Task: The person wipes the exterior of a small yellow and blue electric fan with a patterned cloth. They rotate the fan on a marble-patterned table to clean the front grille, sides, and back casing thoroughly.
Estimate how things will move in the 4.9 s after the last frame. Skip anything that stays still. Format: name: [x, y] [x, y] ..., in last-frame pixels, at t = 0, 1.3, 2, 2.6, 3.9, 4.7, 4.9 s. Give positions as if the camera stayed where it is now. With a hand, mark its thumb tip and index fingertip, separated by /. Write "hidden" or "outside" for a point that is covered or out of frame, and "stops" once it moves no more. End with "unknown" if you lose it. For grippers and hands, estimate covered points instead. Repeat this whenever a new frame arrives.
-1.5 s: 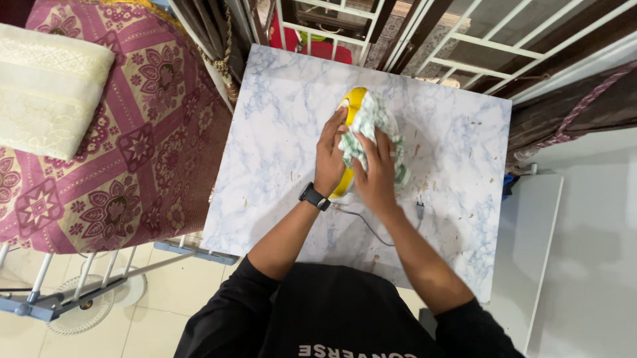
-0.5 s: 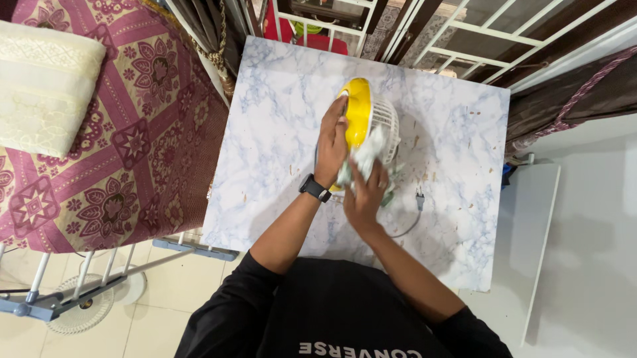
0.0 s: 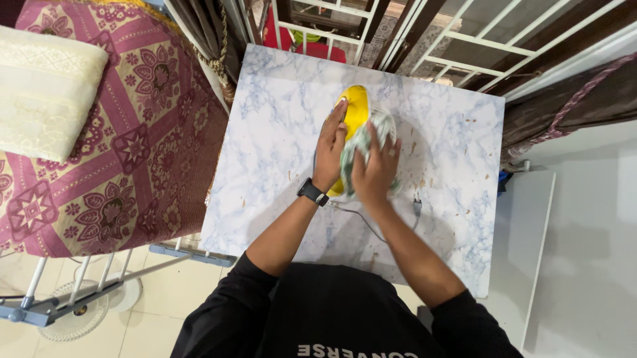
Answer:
yellow and blue electric fan: [360, 131] [362, 137] [362, 140] [358, 138] [365, 144] stops
green and white checked cloth: [366, 149] [372, 206] [388, 123] [385, 110] [364, 196] [398, 128] [396, 146]
right hand: [357, 149]/[370, 125] [383, 182]/[387, 173] [381, 140]/[385, 126] [387, 110]/[390, 110] [390, 162]/[386, 154] [400, 118]/[403, 105] [394, 122]/[393, 113]

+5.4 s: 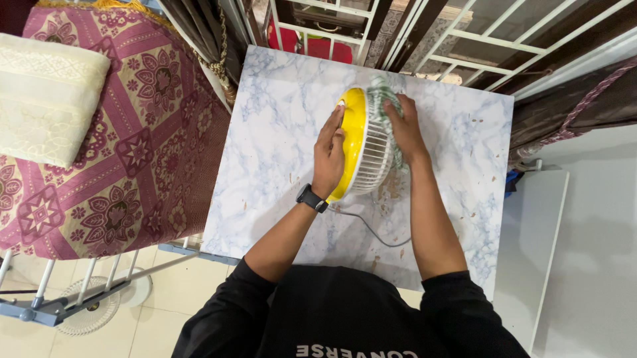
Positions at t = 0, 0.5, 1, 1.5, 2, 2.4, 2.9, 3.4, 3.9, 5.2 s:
yellow and blue electric fan: [360, 144] [356, 145] [356, 145] [354, 146] [356, 139] [357, 147] [359, 142] [366, 150] [373, 150] [381, 150]
green and white checked cloth: [384, 107] [376, 109] [389, 115] [372, 154] [366, 166] [378, 104] [375, 167] [374, 213] [414, 192] [371, 146]
left hand: [338, 131]/[341, 108] [337, 131]/[339, 106] [338, 134]/[342, 109] [336, 134]/[339, 109] [337, 134]/[340, 109] [338, 136]/[342, 112] [339, 133]/[341, 112] [337, 159]/[377, 124] [399, 173]/[388, 122] [353, 164]/[349, 130]
right hand: [388, 104]/[392, 97] [372, 126]/[377, 116] [375, 141]/[384, 132] [382, 127]/[384, 112] [359, 177]/[376, 152] [380, 105]/[389, 89] [370, 181]/[380, 165] [376, 211]/[384, 200] [426, 189]/[438, 180] [360, 160]/[374, 141]

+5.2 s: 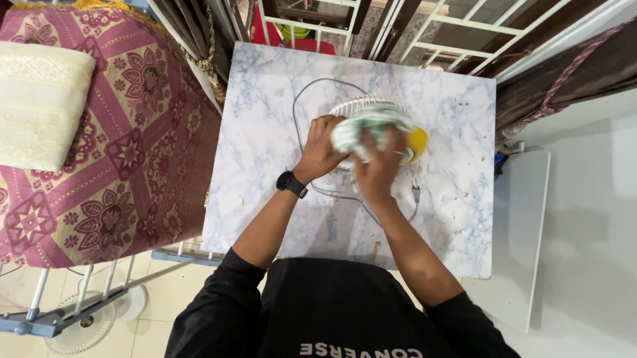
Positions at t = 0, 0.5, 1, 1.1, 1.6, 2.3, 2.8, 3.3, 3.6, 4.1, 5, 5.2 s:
yellow and blue electric fan: [376, 137] [381, 138] [391, 136] [393, 137] [394, 135] [388, 137] [388, 139] [387, 138] [387, 139] [383, 139] [379, 146] [380, 138]
green and white checked cloth: [366, 132] [406, 170] [408, 174] [377, 180] [399, 169] [409, 174] [363, 191] [327, 199] [407, 180] [426, 125] [369, 121] [414, 128]
left hand: [349, 153]/[344, 118] [356, 153]/[352, 122] [364, 153]/[362, 121] [365, 155]/[364, 123] [366, 150]/[363, 119] [360, 155]/[354, 123] stops
right hand: [355, 148]/[369, 127] [420, 166]/[439, 164] [417, 170]/[436, 176] [389, 174]/[408, 180] [395, 170]/[419, 165] [407, 172]/[428, 172] [373, 178]/[374, 169] [337, 175]/[332, 172] [433, 166]/[441, 159] [424, 132]/[433, 114] [364, 143]/[376, 124] [414, 116]/[417, 114]

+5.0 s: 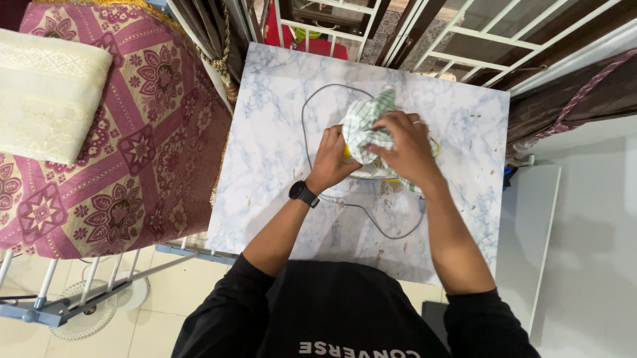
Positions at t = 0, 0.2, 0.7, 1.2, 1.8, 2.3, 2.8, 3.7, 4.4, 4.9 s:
green and white checked cloth: [369, 124] [415, 133] [389, 119] [410, 128] [401, 119] [424, 149] [397, 122] [410, 126] [424, 167] [420, 141]
right hand: [364, 146]/[376, 127] [415, 121]/[418, 119] [390, 126]/[406, 112] [407, 122]/[421, 111] [396, 127]/[412, 110] [431, 125]/[431, 121] [394, 126]/[410, 120] [405, 120]/[413, 117] [441, 138]/[436, 133] [422, 129]/[431, 124]

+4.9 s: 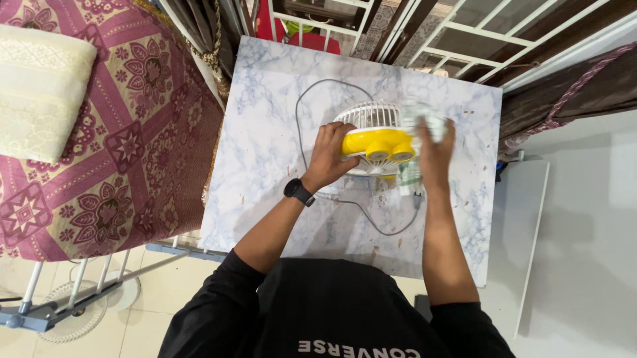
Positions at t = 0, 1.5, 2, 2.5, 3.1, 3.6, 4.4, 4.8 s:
yellow and blue electric fan: [377, 140] [374, 143] [378, 140] [373, 132] [378, 128] [373, 137] [366, 134] [364, 134]
green and white checked cloth: [418, 134] [403, 183] [404, 189] [362, 163] [360, 161] [387, 152] [410, 142] [341, 163]
left hand: [356, 159]/[353, 128] [341, 176]/[328, 145] [339, 154]/[325, 140] [338, 142]/[321, 137] [342, 135]/[325, 131] [343, 136]/[322, 138] [335, 140]/[321, 141] [331, 145]/[319, 136]
right hand: [421, 122]/[429, 117] [426, 155]/[416, 153] [426, 161]/[416, 158] [361, 183]/[358, 161] [371, 179]/[365, 160] [384, 175]/[393, 154] [393, 164]/[412, 144] [337, 188]/[337, 164]

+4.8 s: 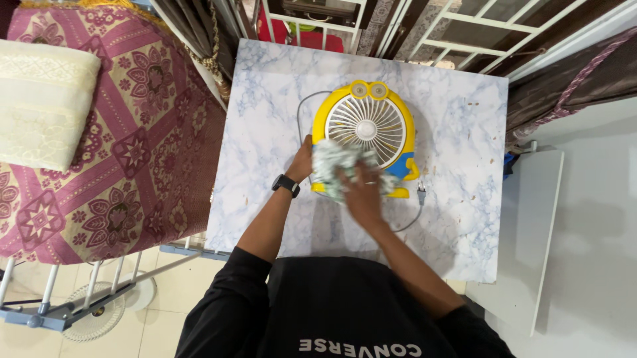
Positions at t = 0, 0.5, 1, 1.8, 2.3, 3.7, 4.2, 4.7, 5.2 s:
green and white checked cloth: [343, 165] [334, 169] [327, 158] [337, 88] [355, 176] [380, 96] [399, 107] [385, 166] [400, 162]
left hand: [332, 148]/[321, 139] [312, 129]/[333, 136] [290, 146]/[313, 141] [296, 143]/[321, 143] [329, 142]/[312, 131] [336, 141]/[315, 119] stops
right hand: [340, 190]/[339, 166] [323, 195]/[319, 174] [325, 177]/[319, 162] [331, 104]/[338, 88] [354, 198]/[358, 179] [375, 108]/[377, 84] [396, 113]/[407, 96] [373, 190]/[385, 172] [405, 165]/[403, 165]

